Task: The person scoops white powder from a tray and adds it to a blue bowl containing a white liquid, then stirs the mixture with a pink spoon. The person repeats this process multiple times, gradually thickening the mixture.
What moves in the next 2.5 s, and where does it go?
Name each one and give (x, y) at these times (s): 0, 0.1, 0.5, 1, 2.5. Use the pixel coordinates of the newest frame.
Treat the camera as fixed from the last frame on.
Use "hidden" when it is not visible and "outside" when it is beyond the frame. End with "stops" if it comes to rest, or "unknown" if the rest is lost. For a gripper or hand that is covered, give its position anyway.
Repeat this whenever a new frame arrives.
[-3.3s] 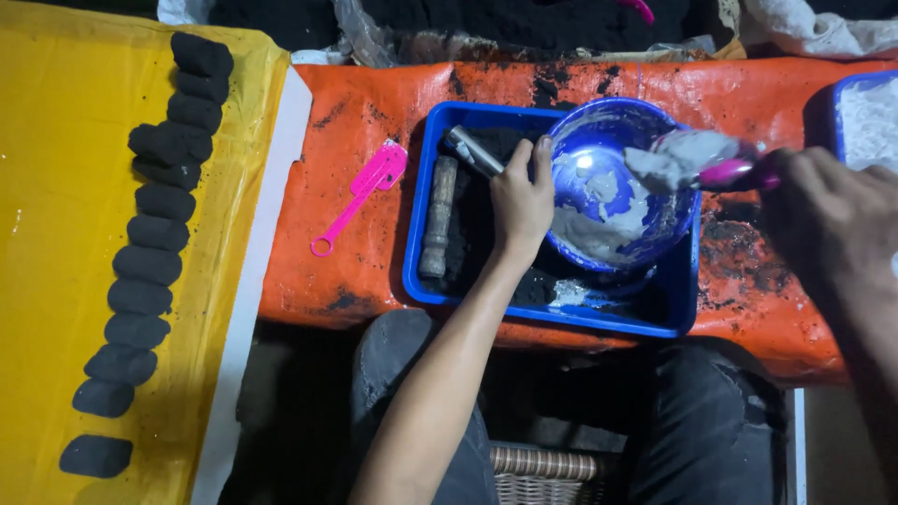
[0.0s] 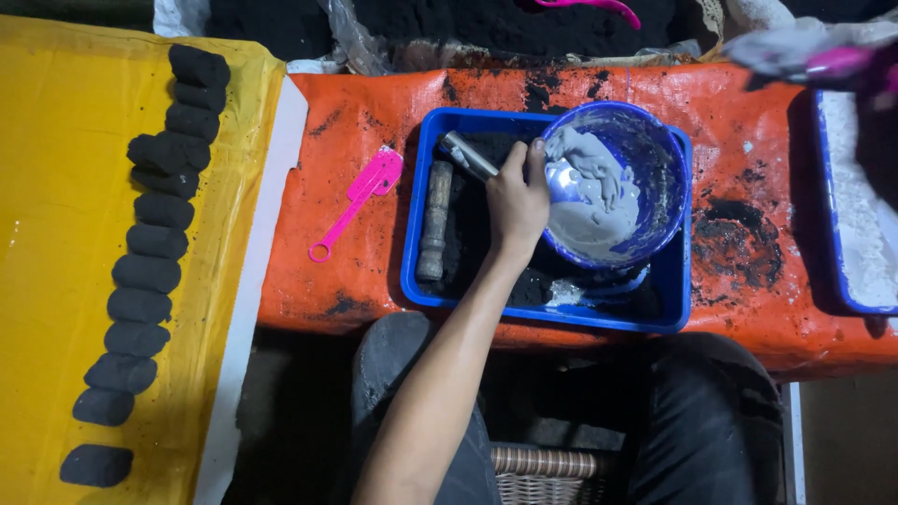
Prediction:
pink spoon coated in white paste: hidden (748, 116) (614, 221) (611, 218) (613, 225)

